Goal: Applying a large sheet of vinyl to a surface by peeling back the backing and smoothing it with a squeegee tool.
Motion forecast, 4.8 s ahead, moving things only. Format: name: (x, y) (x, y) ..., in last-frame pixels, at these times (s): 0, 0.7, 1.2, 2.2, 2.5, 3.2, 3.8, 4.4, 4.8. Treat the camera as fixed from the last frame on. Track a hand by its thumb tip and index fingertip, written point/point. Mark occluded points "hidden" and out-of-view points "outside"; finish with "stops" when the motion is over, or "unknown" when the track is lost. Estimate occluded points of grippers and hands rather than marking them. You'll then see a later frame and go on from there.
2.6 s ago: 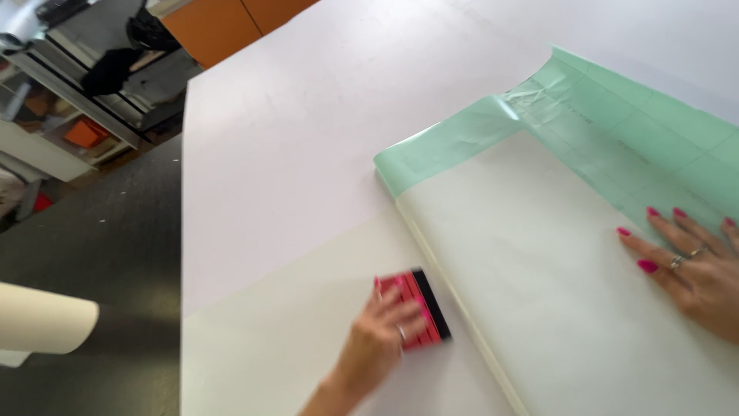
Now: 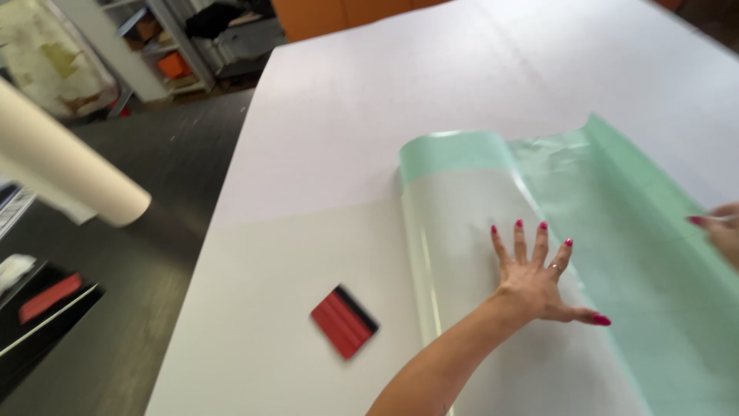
red squeegee with black felt edge: (344, 321) (344, 321) (344, 321) (344, 321) (344, 321) (344, 321) (307, 396) outside outside
translucent vinyl sheet with green backing: (508, 277) (506, 224) (525, 234) (527, 269) (519, 281) (528, 310) (528, 318) (535, 344) (532, 343)
left hand: (606, 330)/(566, 243) (575, 304)/(567, 247) (655, 330)/(582, 241) (642, 307)/(585, 246) (641, 292)/(584, 250) (347, 352)/(303, 311) (291, 392)/(295, 379) outside outside

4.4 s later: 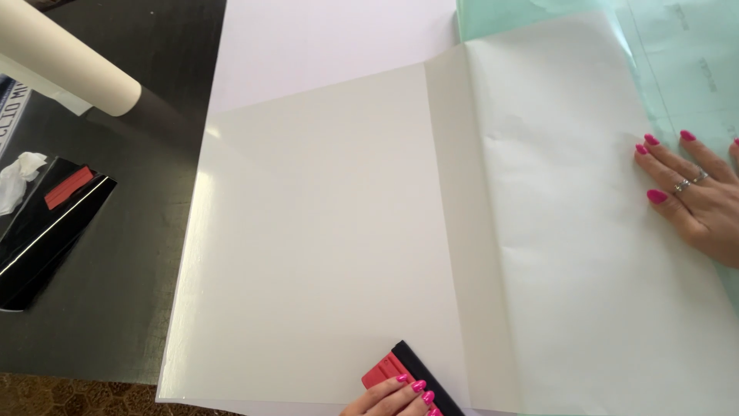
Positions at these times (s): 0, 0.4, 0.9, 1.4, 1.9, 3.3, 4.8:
red squeegee with black felt edge: (410, 381) (423, 360) (422, 305) (418, 230) (416, 168) (387, 27) (411, 99)
translucent vinyl sheet with green backing: (572, 214) (569, 212) (565, 202) (554, 173) (552, 155) (547, 137) (546, 156)
left hand: (422, 404)/(432, 393) (434, 388)/(439, 385) (427, 319)/(431, 323) (421, 244)/(428, 242) (416, 178)/(425, 177) (364, 59)/(373, 15) (409, 94)/(393, 88)
right hand: (652, 191)/(637, 149) (655, 195)/(638, 152) (655, 198)/(639, 152) (646, 204)/(635, 156) (643, 211)/(635, 166) (639, 199)/(626, 149) (632, 197)/(624, 146)

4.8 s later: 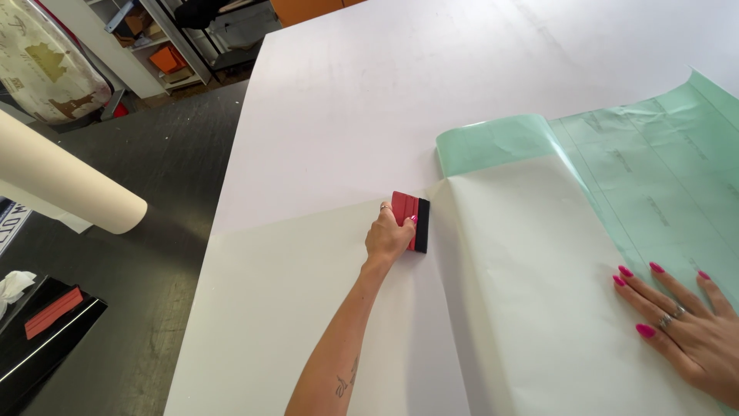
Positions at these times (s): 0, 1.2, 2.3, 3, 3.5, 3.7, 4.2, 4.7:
red squeegee with black felt edge: (410, 222) (441, 377) outside outside (447, 392) (437, 354) (428, 290) (422, 237)
translucent vinyl sheet with green backing: (543, 283) (564, 345) (571, 331) (566, 329) (558, 315) (555, 308) (551, 287) (548, 264)
left hand: (409, 220)/(392, 212) (440, 377)/(421, 376) outside outside (446, 391)/(424, 397) (436, 352)/(412, 355) (425, 287)/(410, 293) (419, 235)/(399, 237)
right hand: (631, 327)/(613, 280) (643, 327)/(618, 281) (647, 316)/(620, 278) (643, 323)/(618, 276) (641, 327)/(616, 278) (640, 329)/(617, 278) (638, 331)/(620, 279) (634, 330)/(619, 278)

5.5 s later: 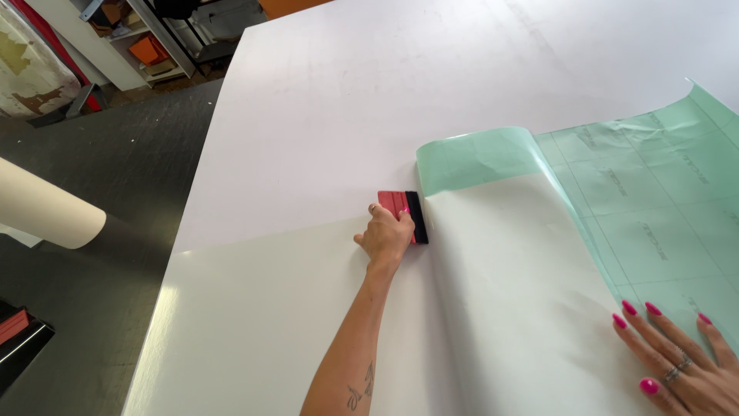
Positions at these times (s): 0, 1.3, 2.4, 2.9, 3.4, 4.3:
red squeegee with black felt edge: (403, 217) (415, 355) outside outside (417, 284) (387, 273)
translucent vinyl sheet with green backing: (525, 295) (555, 385) (567, 403) (556, 368) (535, 311) (574, 338)
left hand: (400, 213)/(381, 214) (415, 354)/(394, 344) outside outside (416, 283)/(389, 282) (387, 265)/(379, 277)
right hand: (625, 385)/(609, 324) (641, 390)/(612, 331) (638, 377)/(611, 324) (635, 386)/(610, 327) (620, 395)/(616, 342) (715, 348)/(677, 319)

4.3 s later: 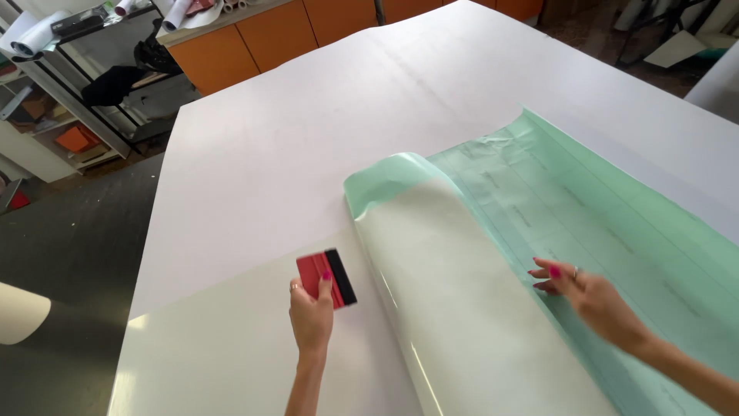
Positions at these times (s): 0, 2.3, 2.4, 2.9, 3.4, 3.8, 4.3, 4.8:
red squeegee with black felt edge: (326, 280) (447, 313) (454, 314) (369, 370) outside outside outside outside
translucent vinyl sheet with green backing: (473, 295) (448, 251) (444, 245) (489, 302) (500, 329) (503, 324) stops
left hand: (324, 272)/(320, 285) (438, 324)/(424, 303) (447, 324)/(431, 304) (370, 385)/(313, 368) outside outside outside outside
right hand: (552, 273)/(532, 261) (576, 168)/(574, 165) (536, 178)/(520, 198) (504, 248)/(522, 268) (505, 256)/(521, 275) (507, 257)/(518, 271) stops

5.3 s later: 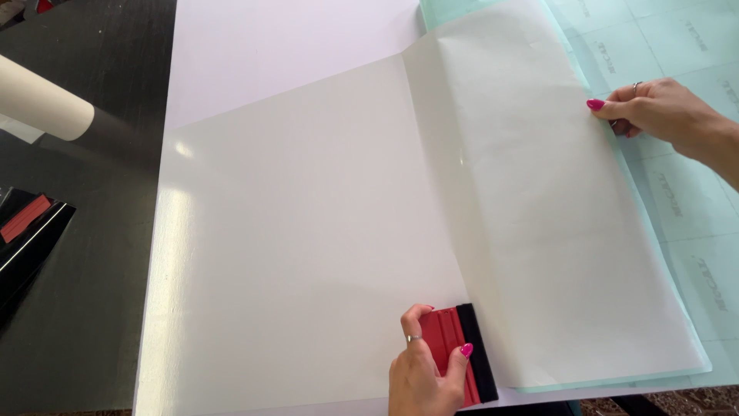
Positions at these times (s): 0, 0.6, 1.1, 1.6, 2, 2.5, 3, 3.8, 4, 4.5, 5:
red squeegee with black felt edge: (455, 355) (429, 309) (417, 233) (405, 173) (397, 125) (389, 74) (392, 42) (389, 52) (390, 58) (399, 91) (407, 133)
translucent vinyl sheet with green backing: (548, 202) (543, 197) (536, 179) (530, 156) (522, 139) (519, 127) (521, 125) (527, 131) (525, 134) (538, 149) (541, 168)
left hand: (460, 348)/(431, 317) (430, 297)/(402, 279) (416, 222)/(391, 211) (405, 161)/(382, 153) (394, 114)/(372, 108) (389, 62)/(365, 58) (396, 34)/(371, 21) (392, 44)/(373, 29) (392, 52)/(371, 34) (402, 86)/(378, 64) (410, 128)/(387, 106)
right hand: (590, 110)/(596, 125) (588, 107)/(594, 129) (591, 107)/(602, 135) (593, 110)/(604, 138) (591, 115)/(597, 142) (595, 125)/(593, 147) (590, 118)/(596, 146) (585, 108)/(616, 134) (585, 109)/(616, 133) (585, 110)/(611, 134) (584, 111)/(609, 136)

